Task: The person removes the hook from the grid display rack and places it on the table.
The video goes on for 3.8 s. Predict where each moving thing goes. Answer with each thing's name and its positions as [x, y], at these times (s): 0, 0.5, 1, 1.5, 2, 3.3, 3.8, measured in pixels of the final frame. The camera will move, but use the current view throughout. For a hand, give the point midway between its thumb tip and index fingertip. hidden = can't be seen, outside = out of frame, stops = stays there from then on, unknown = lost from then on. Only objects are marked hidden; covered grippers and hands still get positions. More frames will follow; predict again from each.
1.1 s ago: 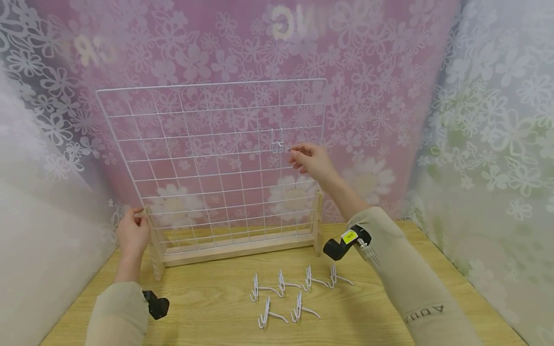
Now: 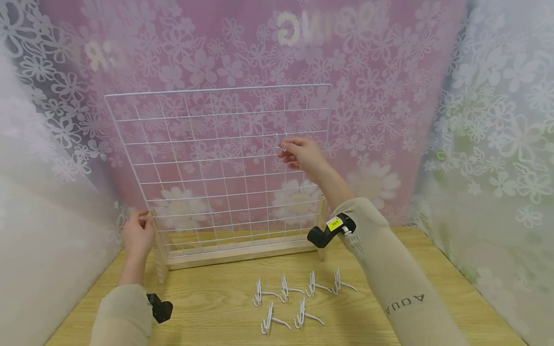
white metal hook: [283, 147] [285, 146] [293, 137] [317, 158] [322, 202] [334, 308] [333, 309]
right hand: [286, 145] [288, 145] [298, 141] [325, 163] [334, 209] [347, 306] [344, 307]

